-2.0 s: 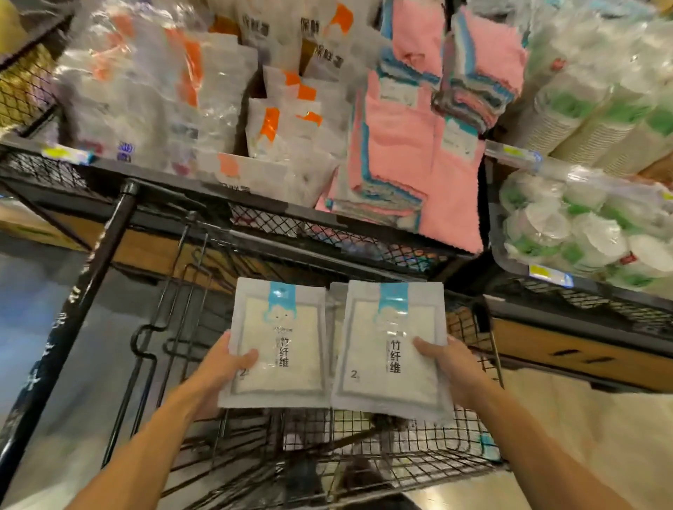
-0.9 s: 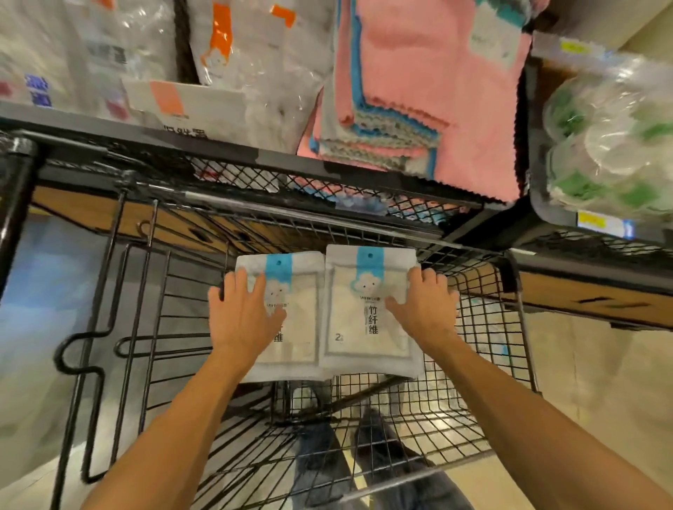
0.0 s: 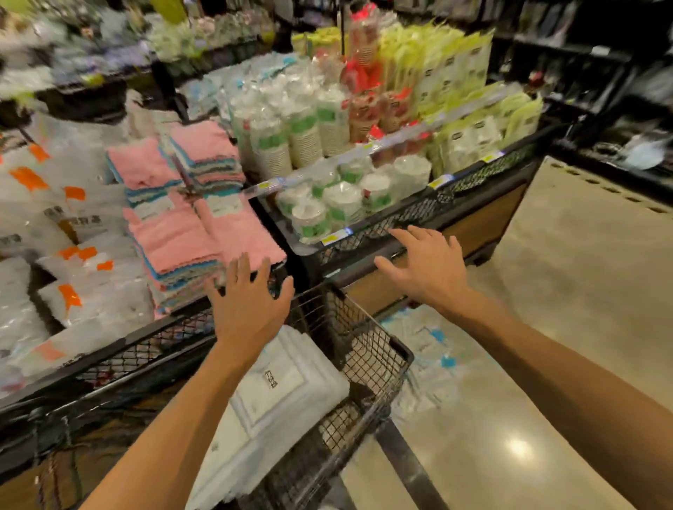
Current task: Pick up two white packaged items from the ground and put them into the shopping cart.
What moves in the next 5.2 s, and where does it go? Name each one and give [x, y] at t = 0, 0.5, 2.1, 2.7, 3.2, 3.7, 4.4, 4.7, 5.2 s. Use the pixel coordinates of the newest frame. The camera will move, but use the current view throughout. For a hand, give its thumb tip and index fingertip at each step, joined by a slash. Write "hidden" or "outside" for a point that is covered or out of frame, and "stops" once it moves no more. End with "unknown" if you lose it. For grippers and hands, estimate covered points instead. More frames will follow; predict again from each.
white cloth packet with blue tab: hidden [388, 334] [388, 334] [388, 334] [387, 337] [386, 341] [421, 325] [436, 289] [447, 214]
white cloth packet with blue tab: hidden [427, 345] [427, 345] [427, 345] [428, 345] [442, 344] [460, 325] [485, 282] [518, 203]
left hand: [288, 278]/[266, 257] [499, 286]/[462, 258] [432, 294]/[418, 290] [399, 340]/[390, 334] unknown
right hand: [376, 255]/[391, 227] [647, 291]/[658, 269] [490, 280]/[493, 277] [446, 347]/[449, 340] [427, 348]/[447, 350] [445, 350]/[451, 351] [468, 322]/[465, 320] [493, 278]/[490, 275] [530, 192]/[519, 190]

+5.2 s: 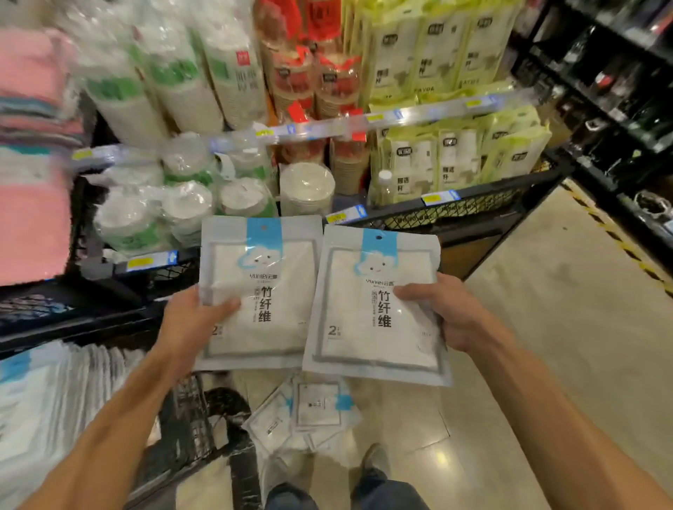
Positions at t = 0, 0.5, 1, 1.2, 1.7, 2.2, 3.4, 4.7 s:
white cloth packet with blue tab: [261, 292] outside outside outside outside outside outside outside
white cloth packet with blue tab: [379, 305] [148, 342] outside outside outside outside outside outside
left hand: [240, 303]/[236, 292] outside outside outside outside outside outside outside
right hand: [395, 297]/[391, 283] [183, 302]/[172, 285] outside outside outside outside [4, 416]/[35, 386] [10, 462]/[94, 390]

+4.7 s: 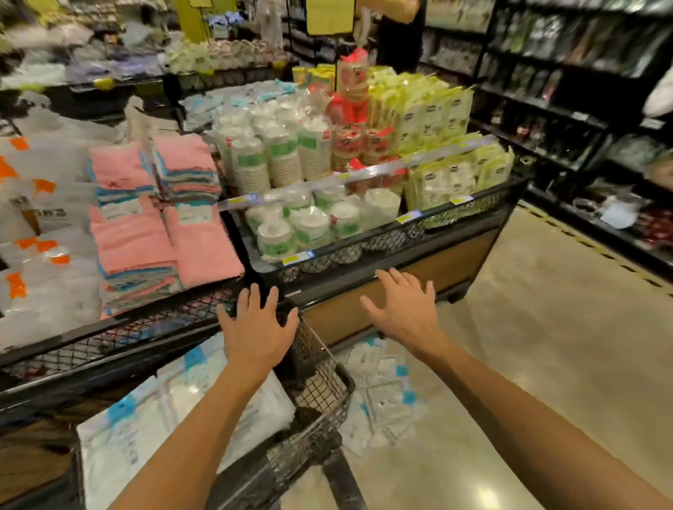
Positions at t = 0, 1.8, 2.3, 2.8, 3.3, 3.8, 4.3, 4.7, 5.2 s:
white cloth packet with blue tab: [363, 358] [363, 358] [366, 356] [360, 366] [371, 371] [400, 324] [414, 221] [383, 273] [306, 392]
white cloth packet with blue tab: [387, 402] [387, 402] [392, 408] [396, 414] [417, 402] [456, 329] [490, 230] [437, 234] [381, 292]
left hand: [294, 305]/[273, 282] [369, 370]/[360, 362] [365, 358]/[357, 358] [358, 365]/[350, 361] [366, 375]/[364, 371] [395, 327]/[392, 319] [418, 224]/[397, 221] [384, 282]/[353, 283] [305, 413]/[267, 406]
right hand: [362, 294]/[378, 269] [411, 396]/[422, 390] unknown

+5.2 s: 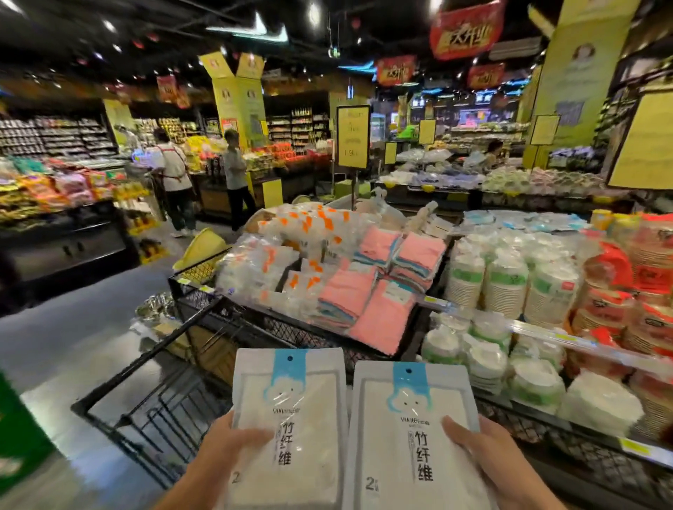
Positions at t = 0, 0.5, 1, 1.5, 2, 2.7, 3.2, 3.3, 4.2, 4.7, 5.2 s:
white cloth packet with blue tab: [287, 434] [199, 401] [220, 346] [245, 354] [256, 390] [258, 396] [258, 396] [258, 396] [258, 396] [258, 396] hidden
white cloth packet with blue tab: [421, 445] [314, 412] [299, 353] [305, 364] [309, 407] [306, 407] [306, 407] [306, 407] [306, 407] [306, 407] hidden
left hand: [277, 447]/[274, 423] [198, 408]/[204, 390] [215, 352]/[217, 344] [240, 358]/[243, 351] [249, 396]/[250, 391] [261, 388]/[259, 371] [277, 304]/[274, 296] [279, 297]/[278, 287] [330, 443]/[349, 410] outside outside
right hand: [433, 419]/[430, 419] [331, 387]/[330, 382] [313, 333]/[313, 332] [321, 353]/[326, 352] [322, 403]/[327, 403] [322, 395]/[343, 385] [323, 321]/[341, 313] [326, 313]/[345, 305] outside outside outside

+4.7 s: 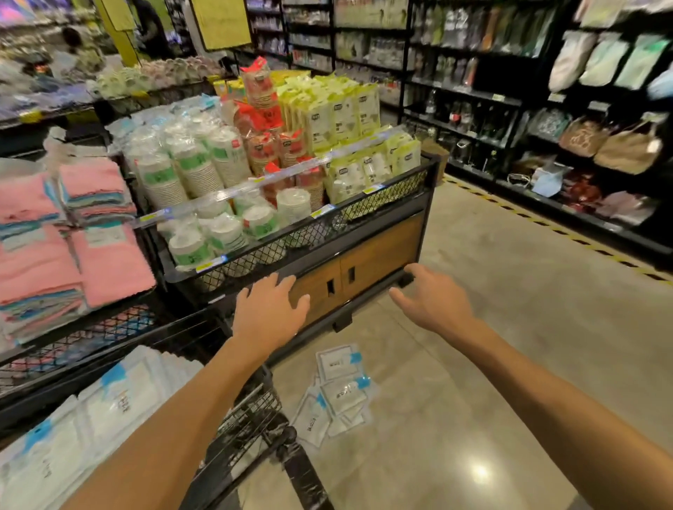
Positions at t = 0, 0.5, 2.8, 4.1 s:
white cloth packet with blue tab: [339, 363] [339, 363] [335, 366] [352, 244]
white cloth packet with blue tab: [347, 393] [347, 393] [368, 396] [405, 240]
left hand: [307, 293]/[292, 274] [344, 277]/[336, 261] [331, 373]/[326, 366] [342, 251]/[339, 241]
right hand: [389, 287]/[407, 267] [415, 278]/[431, 268] [373, 404]/[378, 403] [414, 243]/[414, 243]

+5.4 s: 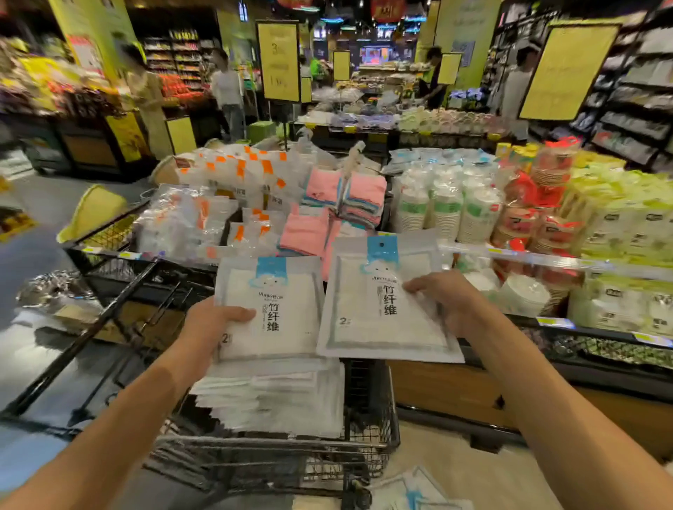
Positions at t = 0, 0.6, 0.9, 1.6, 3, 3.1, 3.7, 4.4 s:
white cloth packet with blue tab: [269, 313] [177, 307] [183, 297] [221, 326] [230, 350] stops
white cloth packet with blue tab: [387, 297] [294, 291] [298, 290] [290, 331] [284, 355] stops
left hand: [257, 318]/[252, 302] [164, 313]/[157, 303] [173, 303]/[166, 299] [214, 332]/[211, 329] [239, 271]/[233, 258] [242, 259]/[237, 246] [314, 309]/[320, 293] [490, 436]/[486, 397]
right hand: [401, 290]/[405, 289] [299, 283]/[307, 283] [305, 284]/[309, 283] [300, 326]/[306, 323] [306, 280]/[322, 276] [309, 271]/[326, 267] [395, 349]/[422, 342] outside

